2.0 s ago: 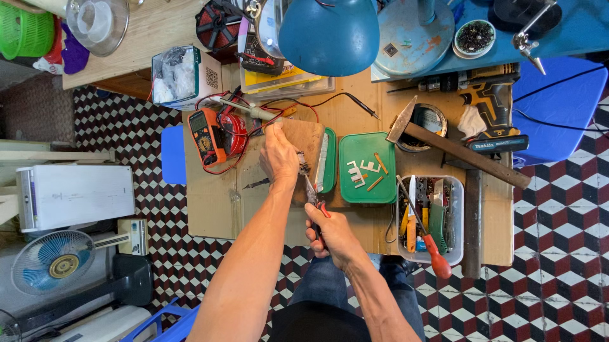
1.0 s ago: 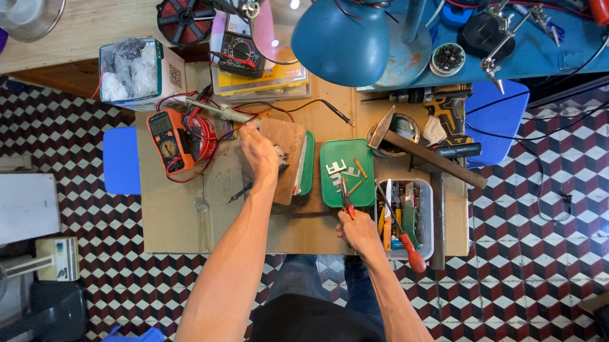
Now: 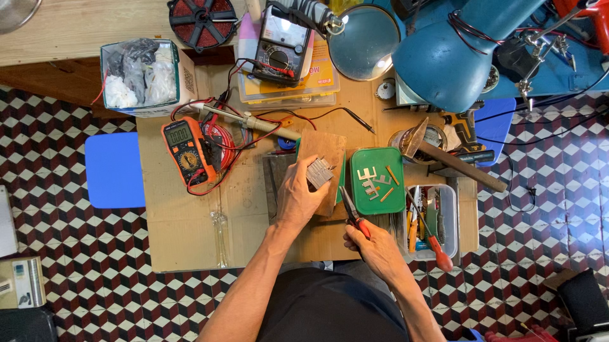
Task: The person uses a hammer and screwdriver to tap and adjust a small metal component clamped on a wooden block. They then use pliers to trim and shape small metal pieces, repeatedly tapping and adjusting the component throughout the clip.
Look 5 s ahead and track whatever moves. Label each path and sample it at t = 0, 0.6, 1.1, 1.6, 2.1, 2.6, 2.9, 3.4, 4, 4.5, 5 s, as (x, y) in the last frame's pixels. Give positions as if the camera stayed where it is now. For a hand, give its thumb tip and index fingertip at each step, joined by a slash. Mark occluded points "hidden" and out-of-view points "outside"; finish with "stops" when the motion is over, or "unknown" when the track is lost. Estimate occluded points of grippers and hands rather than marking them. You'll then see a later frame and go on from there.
red-handled needle-nose pliers: (356, 219) (363, 206) (364, 198) (366, 194) (366, 193) (368, 189) (369, 190) (369, 191) (372, 191) (373, 194) (368, 191)
left hand: (327, 183)/(313, 157) (326, 181)/(314, 156) (325, 180)/(313, 153) (324, 181)/(312, 154) (324, 179)/(312, 153) (325, 170)/(310, 155) (325, 173)/(314, 157) (328, 179)/(317, 159) (327, 170)/(314, 161) (328, 173)/(316, 163) (337, 183)/(320, 157)
right hand: (351, 225)/(349, 237) (358, 213)/(356, 222) (360, 207)/(360, 218) (361, 201)/(359, 213) stops

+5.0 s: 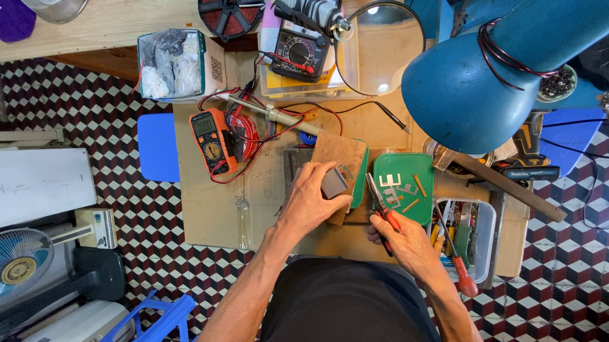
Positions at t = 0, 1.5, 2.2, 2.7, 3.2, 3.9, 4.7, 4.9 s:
red-handled needle-nose pliers: (383, 210) (393, 195) stops
red-handled screwdriver: (456, 257) (458, 254) (377, 221) (378, 222) (378, 222) (381, 223) (397, 233) (401, 231)
left hand: (347, 198)/(332, 165) (341, 184)/(329, 163) (343, 191)/(331, 163) (342, 191)/(331, 165) stops
right hand: (376, 217)/(372, 229) (436, 220)/(451, 217) (356, 198)/(354, 196) (357, 201)/(353, 200) (356, 202)/(353, 200) (357, 201)/(349, 203) (360, 202)/(360, 202) (358, 202)/(362, 199)

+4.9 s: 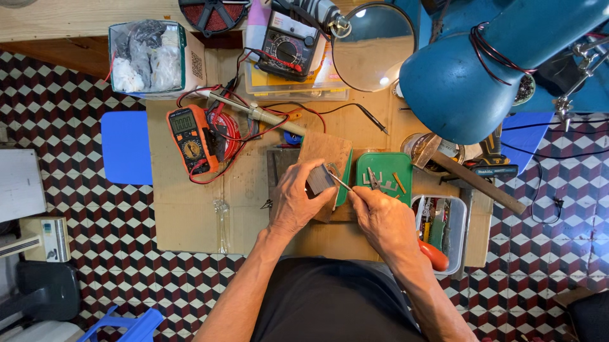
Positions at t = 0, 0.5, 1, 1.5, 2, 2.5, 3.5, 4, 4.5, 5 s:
red-handled screwdriver: (392, 222) (395, 235) (388, 246) (411, 225) (276, 165) (282, 155) (283, 142) (290, 150) (284, 143) hidden
wooden-handled hammer: (471, 178) (471, 178) (471, 178) (471, 178) (471, 178) (481, 171) (455, 186) (440, 214) (465, 224) (510, 207)
left hand: (333, 188)/(320, 158) (337, 194)/(340, 185) (289, 194)/(298, 194) (297, 226)/(296, 224) (323, 184)/(326, 163) (321, 166)/(322, 157) (321, 160)/(321, 152) (324, 163)/(325, 153) (316, 163)/(315, 156) (306, 168)/(300, 173)
right hand: (351, 195)/(354, 192) (359, 213)/(361, 201) (423, 269)/(423, 242) (378, 221)/(399, 185) (263, 213)/(279, 134) (450, 173)/(461, 159) (439, 165)/(453, 152) (422, 201)/(432, 186) (420, 218)/(426, 175) (383, 209)/(385, 166)

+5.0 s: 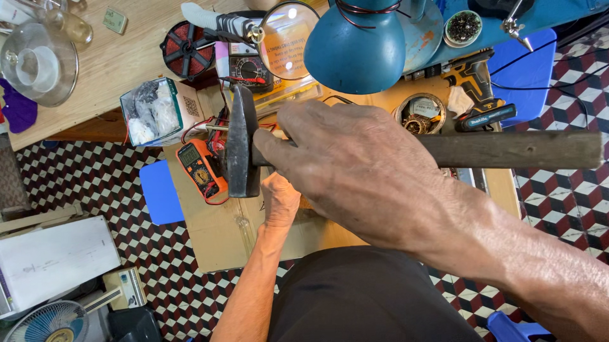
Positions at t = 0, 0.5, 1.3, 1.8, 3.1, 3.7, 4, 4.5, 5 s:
red-handled needle-nose pliers: hidden hidden hidden hidden (385, 183) (393, 193) (362, 211) (359, 216) (356, 212)
red-handled screwdriver: hidden hidden hidden (240, 148) (273, 209) stops
wooden-handled hammer: (409, 150) (408, 151) (412, 158) (403, 184) (458, 221) stops
left hand: (296, 174)/(292, 179) (295, 169)/(294, 173) (304, 171)/(298, 172) (294, 168)/(298, 154) (273, 216)/(259, 203) (310, 191)/(295, 167) (312, 194)/(293, 171) (315, 194)/(299, 164) (315, 191)/(304, 167)
right hand: (290, 178)/(271, 140) (300, 164)/(281, 134) (300, 165)/(280, 131) (320, 186)/(309, 140) (386, 195)/(396, 184) (378, 204)/(372, 194) (344, 220)/(342, 221) (346, 224)/(344, 228) (342, 219)/(344, 225)

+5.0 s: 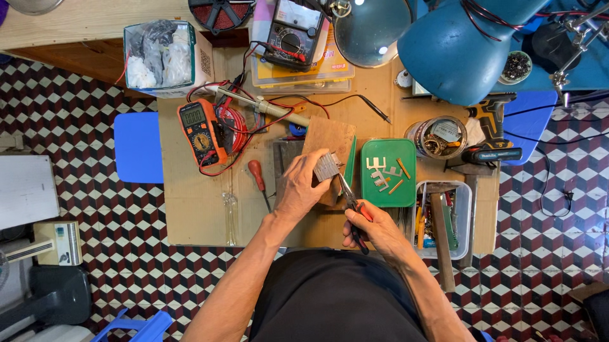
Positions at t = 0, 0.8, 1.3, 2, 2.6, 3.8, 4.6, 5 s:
small metal transformer: (326, 167) (330, 161) (332, 157) (334, 158) (328, 165) (327, 164) (383, 133) (396, 124)
red-handled needle-nose pliers: (355, 208) (358, 205) (364, 235) (399, 226) (404, 247) (405, 212) (401, 186) (401, 186)
E-shaped metal lamination: hidden (340, 172) (343, 196) (380, 182) stops
left hand: (329, 178)/(325, 151) (344, 130)/(336, 140) (326, 116)/(331, 124) (336, 141)/(321, 126) (339, 171)/(326, 150) (340, 171)/(328, 146) (392, 150)/(387, 112) (409, 135)/(401, 106)
right hand: (350, 211)/(348, 218) (354, 204)/(348, 217) (360, 238)/(360, 251) (395, 228)/(393, 241) (399, 247)/(389, 255) (399, 214)/(395, 228) (416, 151)/(421, 135) (418, 128)/(415, 115)

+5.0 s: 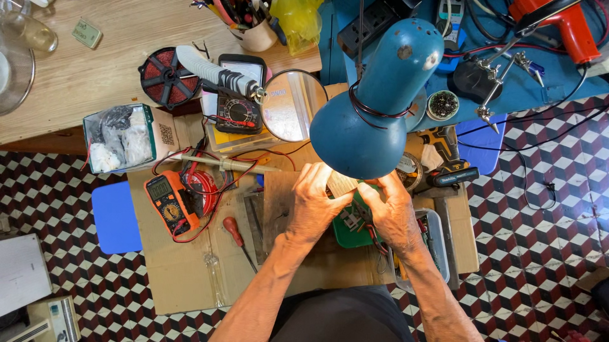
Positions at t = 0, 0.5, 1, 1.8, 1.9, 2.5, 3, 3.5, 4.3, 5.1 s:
small metal transformer: (342, 183) (340, 179) (337, 174) (331, 174) stops
left hand: (355, 192)/(341, 168) (353, 187)/(341, 163) (351, 183)/(338, 156) (341, 188)/(329, 164) (341, 188)/(329, 164) (341, 187)/(327, 163) (340, 187)/(328, 159) (340, 185)/(328, 158) (342, 187)/(330, 155) (342, 185)/(331, 153)
right hand: (362, 184)/(358, 171) (362, 180)/(358, 170) (360, 181)/(355, 170) (353, 187)/(353, 173) (354, 187)/(354, 173) (354, 187)/(356, 172) (354, 185)/(355, 172) (352, 183)/(354, 169) (350, 171)/(351, 162) (350, 172)/(349, 164)

